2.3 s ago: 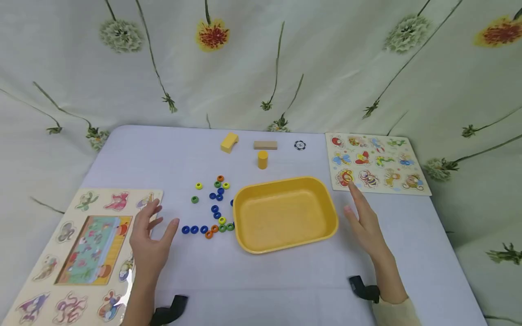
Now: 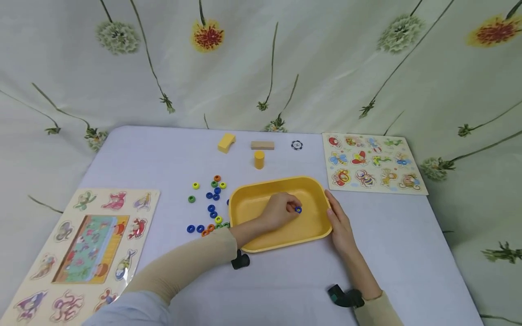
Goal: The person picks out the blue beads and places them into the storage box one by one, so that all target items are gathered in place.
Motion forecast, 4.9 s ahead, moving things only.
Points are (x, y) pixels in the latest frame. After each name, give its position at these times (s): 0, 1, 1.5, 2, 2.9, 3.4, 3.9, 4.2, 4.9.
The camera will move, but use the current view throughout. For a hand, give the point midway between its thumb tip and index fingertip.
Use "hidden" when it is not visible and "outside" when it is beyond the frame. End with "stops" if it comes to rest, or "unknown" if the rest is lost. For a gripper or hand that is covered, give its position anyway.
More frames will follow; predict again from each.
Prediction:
blue bead: (191, 228) (191, 228) (191, 228) (191, 228) (286, 205) (294, 213) stops
left hand: (288, 210) (186, 212) (179, 221) (183, 226) (277, 206) (283, 211) (269, 214) (205, 214) (187, 223)

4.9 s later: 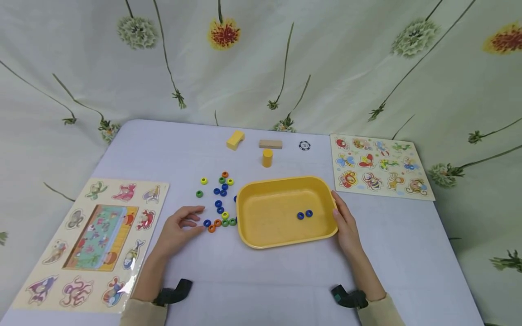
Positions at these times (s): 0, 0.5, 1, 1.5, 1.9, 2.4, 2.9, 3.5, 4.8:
blue bead: (207, 223) (207, 218) (290, 201) (296, 206) stops
blue bead: hidden hidden hidden hidden hidden hidden hidden (234, 203) (292, 211)
left hand: (195, 217) (202, 216) (281, 202) (287, 206) (264, 194) (220, 211) (228, 218) (228, 204) (281, 209)

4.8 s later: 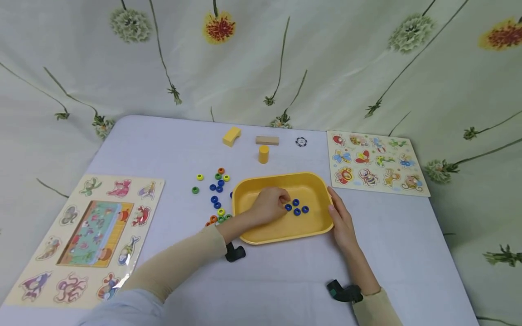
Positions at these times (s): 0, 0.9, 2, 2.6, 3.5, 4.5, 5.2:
blue bead: (214, 199) (214, 199) (218, 193) (284, 200) stops
left hand: (277, 206) (203, 197) (212, 192) (275, 198) (235, 190) (212, 202) (212, 204)

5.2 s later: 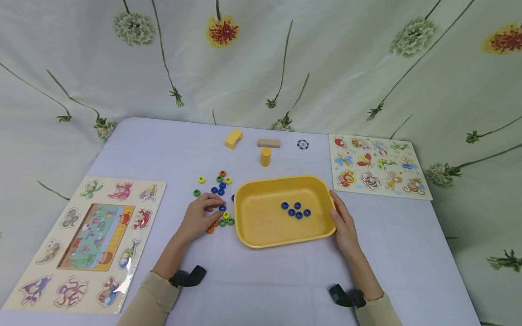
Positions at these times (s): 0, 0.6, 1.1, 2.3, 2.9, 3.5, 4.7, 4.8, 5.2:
blue bead: (222, 207) (280, 202) (285, 208) stops
blue bead: (233, 197) (233, 197) (233, 197) (233, 197) (230, 193) (278, 199) (282, 205) stops
left hand: (214, 207) (271, 202) (274, 208) (225, 196) (223, 193) (268, 200) (204, 179) (200, 181) (205, 187)

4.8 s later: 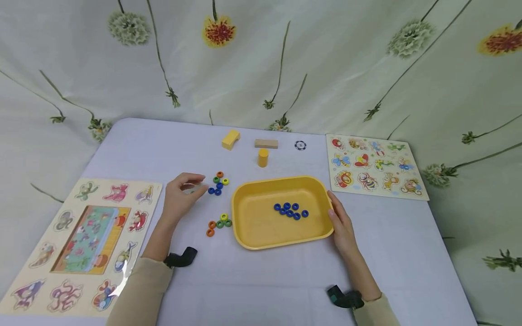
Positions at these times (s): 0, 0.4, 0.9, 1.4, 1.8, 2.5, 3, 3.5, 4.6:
blue bead: (211, 190) (211, 190) (210, 189) (261, 191) (274, 202) (279, 205) stops
blue bead: (218, 192) (218, 192) (218, 192) (218, 192) (218, 192) (218, 192) (218, 192) (217, 191) (271, 201)
left hand: (197, 182) (202, 188) (202, 188) (252, 191) (264, 202) (250, 194) (207, 186) (210, 190) (263, 200)

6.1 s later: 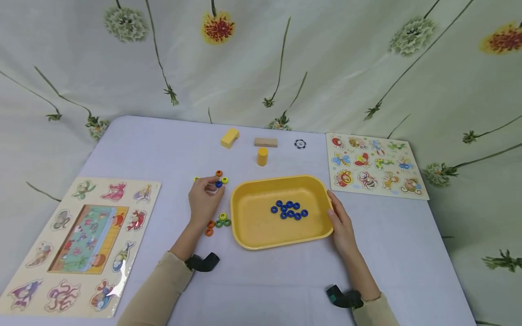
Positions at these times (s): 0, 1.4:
blue bead: (219, 184) (268, 203)
left hand: (212, 182) (259, 202)

